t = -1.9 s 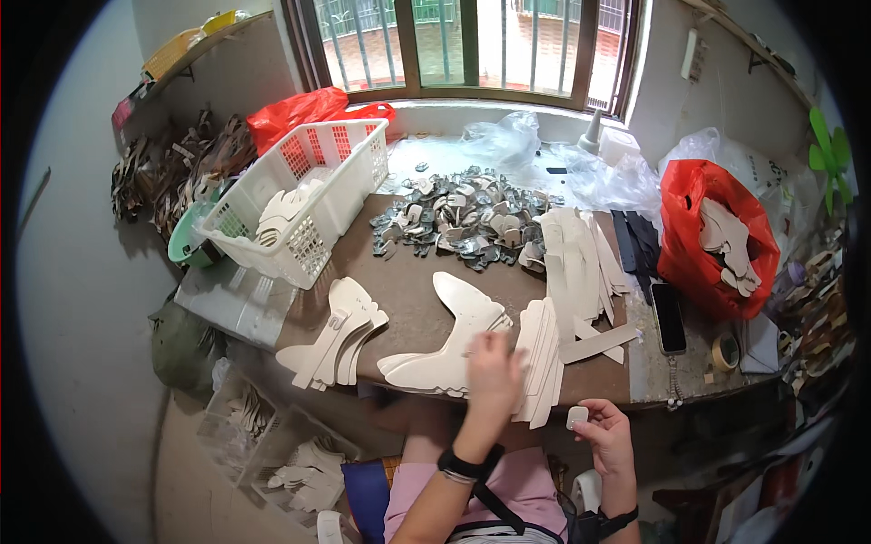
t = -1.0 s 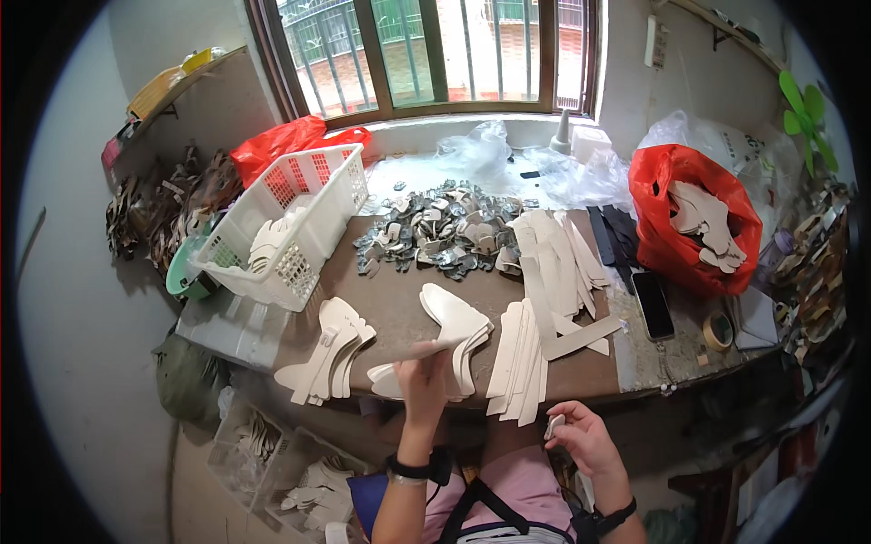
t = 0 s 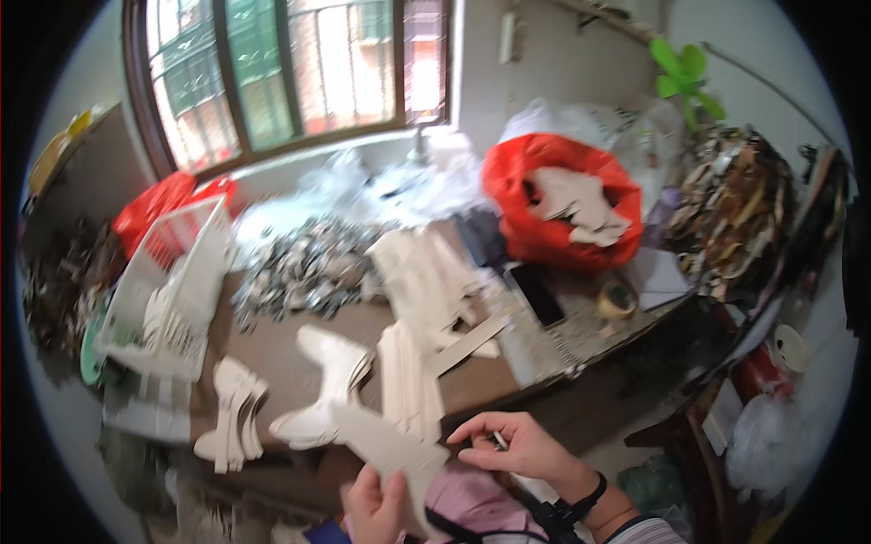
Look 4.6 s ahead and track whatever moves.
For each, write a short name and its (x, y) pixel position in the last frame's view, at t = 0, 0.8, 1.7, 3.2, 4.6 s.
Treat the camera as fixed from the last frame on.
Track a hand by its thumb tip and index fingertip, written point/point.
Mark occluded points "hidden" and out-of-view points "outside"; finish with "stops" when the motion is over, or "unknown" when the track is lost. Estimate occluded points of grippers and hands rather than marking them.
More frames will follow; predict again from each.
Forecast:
beige scalloped shoe upper: (403, 460) (397, 464) (407, 462) (393, 465) (347, 512)
beige scalloped shoe upper: hidden (582, 206) (623, 213) (528, 424) outside
left hand: (399, 475)/(396, 453) (396, 491)/(391, 466) (401, 482)/(405, 470) (386, 479)/(387, 458) (329, 511)/(350, 494)
right hand: (466, 460)/(454, 443) (596, 229)/(597, 214) (646, 200)/(641, 200) (532, 339)/(527, 339) (582, 520)/(577, 510)

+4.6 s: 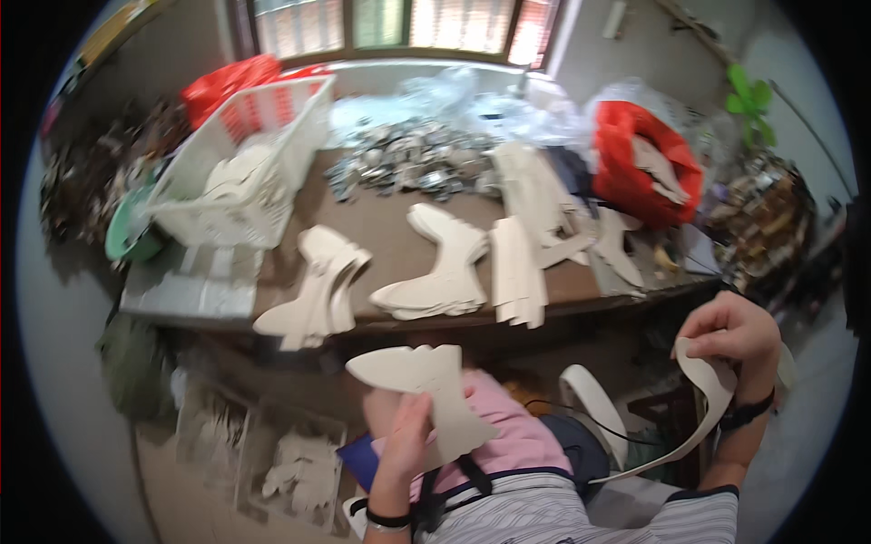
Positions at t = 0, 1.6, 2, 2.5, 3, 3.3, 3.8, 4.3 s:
beige scalloped shoe upper: (441, 394) (557, 306) (554, 318) (545, 309) (537, 310) (528, 309) (540, 306) (540, 312)
beige scalloped shoe upper: (612, 242) (629, 239) (632, 245) (620, 241) stops
left hand: (423, 392)/(441, 376) (567, 314)/(560, 318) (558, 326)/(550, 324) (551, 318)/(543, 319) (547, 324)/(540, 319) (541, 328)/(530, 318) (551, 323)/(542, 318) (550, 330)/(542, 324)
right hand: (690, 355)/(681, 352) (643, 261)/(638, 252) (604, 280)/(601, 279) (626, 210)/(624, 205) (653, 181)/(659, 172) (660, 198)/(666, 186) (660, 185)/(661, 184) (663, 216)/(666, 195)

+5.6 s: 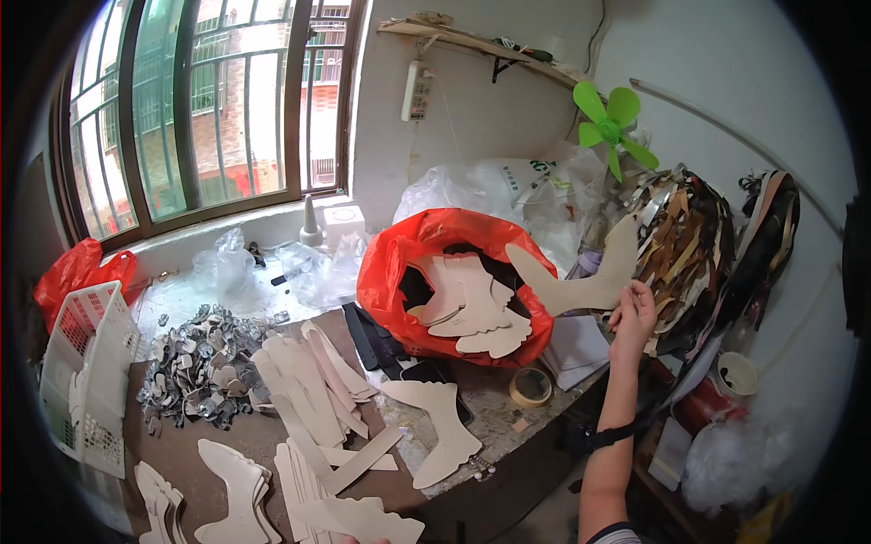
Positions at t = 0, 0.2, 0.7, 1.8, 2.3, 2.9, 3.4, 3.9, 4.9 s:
small beige metal buckle: hidden hidden hidden hidden hidden hidden outside (326, 542) outside
beige scalloped shoe upper: (365, 521) (365, 523) (365, 533) (390, 502) (422, 444) (409, 453) stops
beige scalloped shoe upper: (588, 292) (576, 311) (547, 338) (532, 465) (547, 462) (449, 520) outside outside outside
beige leather strap: hidden hidden hidden hidden hidden hidden hidden (303, 527) outside
left hand: outside/(376, 524) outside/(376, 526) outside/(377, 534) (394, 513)/(387, 496) (408, 453)/(399, 443) outside/(399, 537) outside outside outside
right hand: (626, 287)/(624, 283) (628, 297)/(624, 296) (601, 316)/(594, 312) (543, 408)/(538, 405) (566, 413)/(560, 412) (460, 474)/(453, 472) outside outside/(322, 539) outside

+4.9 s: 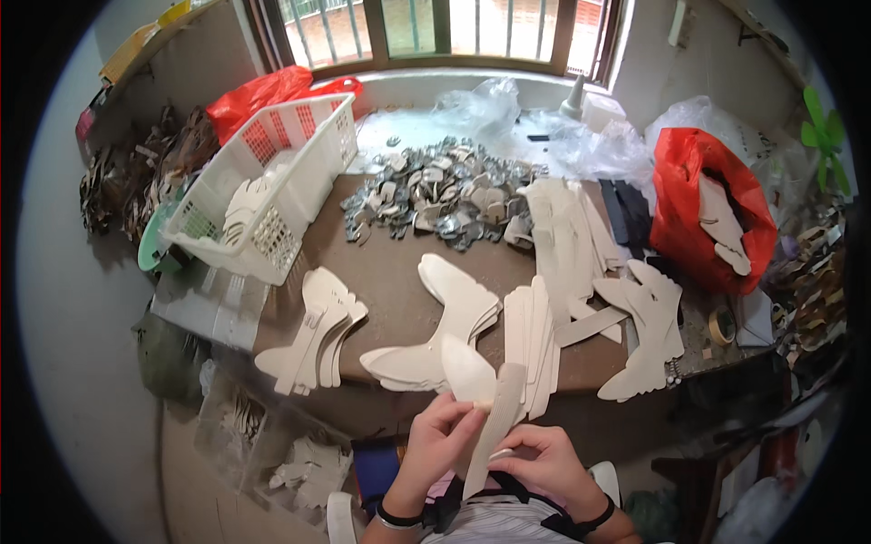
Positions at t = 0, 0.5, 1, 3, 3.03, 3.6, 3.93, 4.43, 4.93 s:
small beige metal buckle: (501, 456) (522, 447) (515, 430) (510, 449) (510, 449) (490, 453) (483, 456) stops
beige scalloped shoe upper: (472, 388) (461, 393) (476, 404) (458, 426) (457, 427) (454, 418) (458, 419) (449, 431) (444, 430)
beige leather strap: (495, 426) (483, 435) (499, 448) (496, 446) (496, 446) (496, 440) (491, 447) (504, 440) (490, 454)
left hand: (480, 414)/(483, 399) (479, 427)/(476, 414) (488, 446)/(490, 430) (486, 457)/(475, 445) (485, 457)/(474, 445) (482, 461)/(478, 436) (482, 460)/(482, 440) (488, 463)/(483, 444) (480, 461)/(472, 450)
right hand: (497, 463)/(496, 452) (511, 457)/(511, 448) (513, 436)/(519, 420) (499, 455)/(507, 445) (498, 455)/(507, 445) (497, 460)/(503, 442) (494, 461)/(505, 453) stops

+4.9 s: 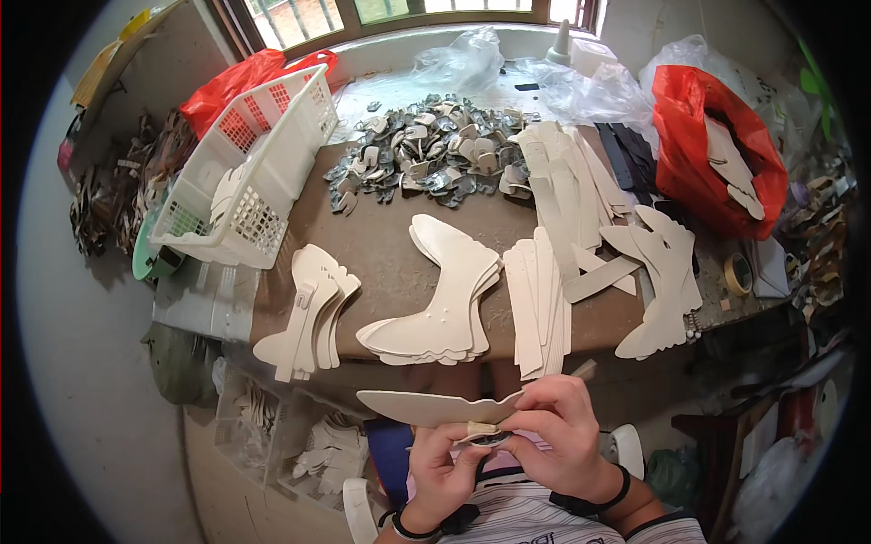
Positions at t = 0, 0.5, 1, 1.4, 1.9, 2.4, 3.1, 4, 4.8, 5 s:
small beige metal buckle: (491, 438) (494, 441) (502, 443) (511, 453) (522, 458) (525, 445) (517, 440) (510, 452) (517, 455) (521, 456)
beige scalloped shoe upper: (446, 408) (448, 411) (445, 426) (442, 436) (450, 454) (464, 406) (476, 396) (460, 435) (477, 421) (485, 421)
beige leather strap: (498, 431) (484, 438) (517, 418) (530, 417) (529, 425) (504, 441) (505, 441) (507, 458) stops
left hand: (489, 439)/(479, 428) (496, 444)/(476, 432) (502, 452)/(490, 438) (508, 462)/(492, 445) (524, 480)/(508, 453) (463, 428)/(439, 385) (473, 424)/(447, 399) (497, 459)/(483, 446) (481, 452)/(442, 410) (490, 451)/(452, 410)
right hand: (509, 436)/(515, 426) (508, 438)/(515, 427) (510, 444)/(516, 441) (525, 450)/(520, 453) (524, 451)/(529, 454) (522, 454)/(523, 438) (517, 439)/(520, 429) (511, 451)/(512, 454) (517, 455)/(527, 444) (527, 454)/(533, 435)

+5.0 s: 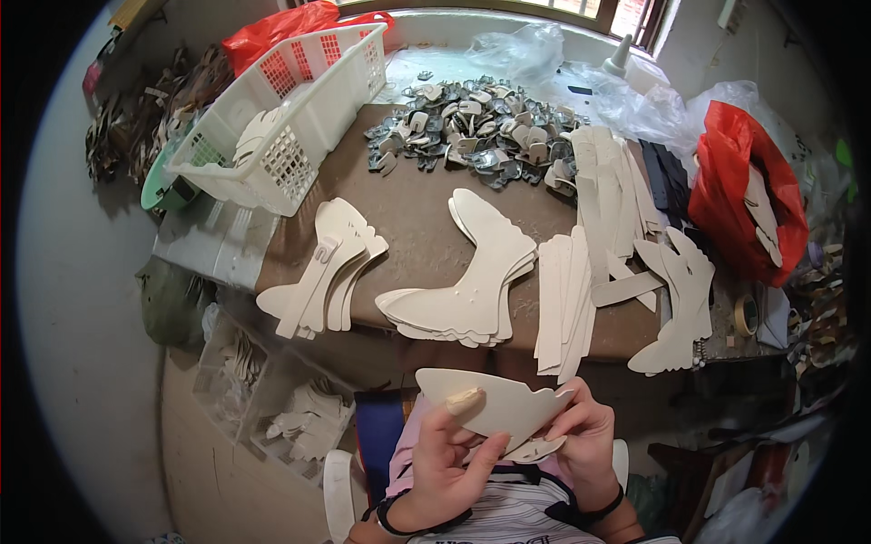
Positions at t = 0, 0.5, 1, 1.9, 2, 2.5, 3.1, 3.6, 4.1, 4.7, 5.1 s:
beige scalloped shoe upper: (504, 411) (525, 417) (527, 415) (526, 413) (526, 418) (525, 459) (510, 471) (515, 478) (510, 472) (507, 475) (486, 459)
beige leather strap: (524, 454) (542, 454) (544, 444) hidden hidden hidden hidden hidden hidden hidden hidden
left hand: (502, 443)/(472, 395) (525, 451)/(504, 413) (519, 443)/(508, 398) (518, 432)/(465, 370) (513, 438)/(486, 391) (518, 465)/(525, 447) (511, 484)/(507, 460) (508, 493)/(505, 482) (501, 496)/(498, 494) (498, 492)/(494, 483) (484, 458)/(476, 445)
right hand: (540, 451)/(549, 432) (544, 445)/(562, 439) (541, 439)/(554, 430) (549, 435)/(561, 432) (553, 438)/(563, 439) (538, 453)/(555, 439) (520, 489)/(528, 477) (533, 496)/(528, 492) (523, 491)/(515, 469) (530, 491)/(520, 478) (506, 470)/(507, 446)

